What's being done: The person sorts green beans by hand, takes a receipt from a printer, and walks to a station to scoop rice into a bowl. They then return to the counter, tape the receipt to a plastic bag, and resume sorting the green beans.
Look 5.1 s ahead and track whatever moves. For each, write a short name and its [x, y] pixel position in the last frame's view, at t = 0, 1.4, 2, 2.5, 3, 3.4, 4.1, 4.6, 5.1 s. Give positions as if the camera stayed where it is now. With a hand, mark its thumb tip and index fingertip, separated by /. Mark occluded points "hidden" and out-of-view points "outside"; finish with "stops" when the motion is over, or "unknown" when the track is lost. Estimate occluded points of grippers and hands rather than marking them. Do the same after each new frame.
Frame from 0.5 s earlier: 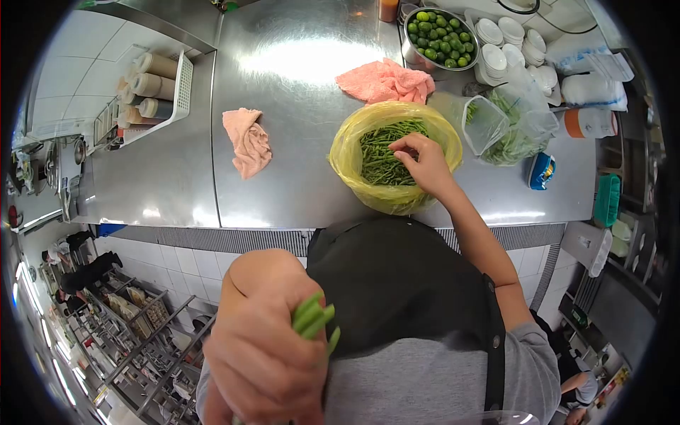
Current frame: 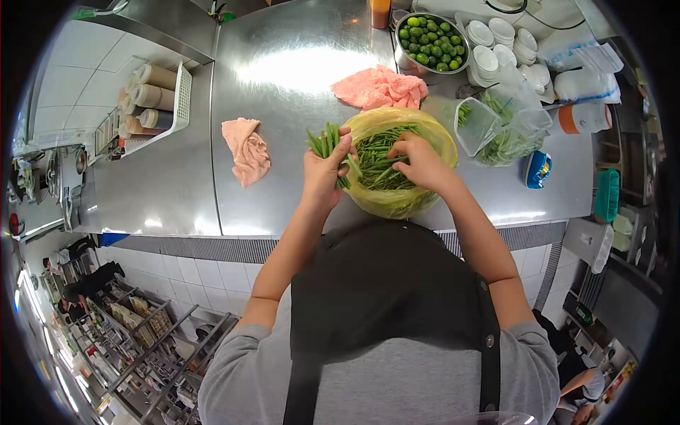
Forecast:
bunch of green beans: [329, 152] [350, 150] [354, 152] [322, 136] [343, 141] [357, 145] [340, 159] [338, 151] [359, 152]
single green bean: hidden hidden [379, 140] [353, 127] [369, 137] [384, 142] hidden hidden hidden
left hand: [349, 137]/[348, 131] [380, 157]/[375, 145] [376, 158]/[371, 153] [351, 123]/[346, 122] [364, 129]/[365, 125] [384, 136]/[388, 132] [344, 143]/[351, 140] [363, 140]/[362, 142] [387, 162]/[381, 157]
right hand: [394, 164]/[393, 160] [386, 147]/[385, 142] [396, 143]/[394, 142] [372, 160]/[377, 151] [382, 163]/[380, 159] [391, 172]/[391, 168] [401, 153]/[398, 148] [381, 159]/[380, 154] [384, 142]/[385, 138]

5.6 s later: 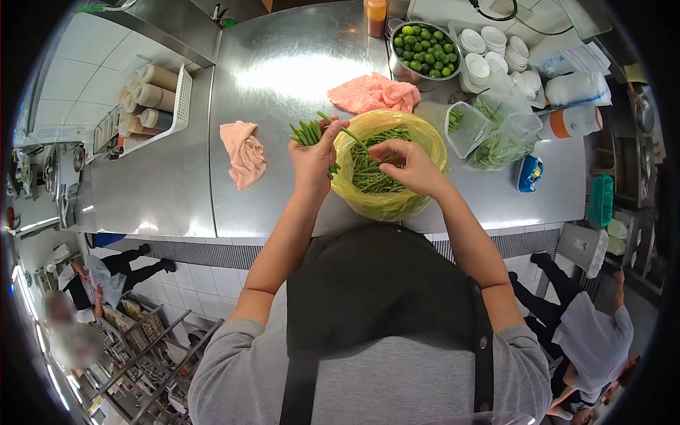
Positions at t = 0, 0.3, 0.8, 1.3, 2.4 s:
bunch of green beans: [312, 139] [321, 138] [333, 147] [332, 149] [338, 137]
single green bean: [342, 129] [354, 130] [359, 151] hidden hidden
left hand: [338, 123]/[335, 121] [342, 121]/[342, 117] [355, 138]/[360, 133] [351, 133]/[353, 145] [365, 138]/[361, 135]
right hand: [380, 166]/[374, 156] [375, 151]/[374, 144] [391, 143]/[387, 137] [367, 178]/[363, 171] [388, 171]/[387, 171]

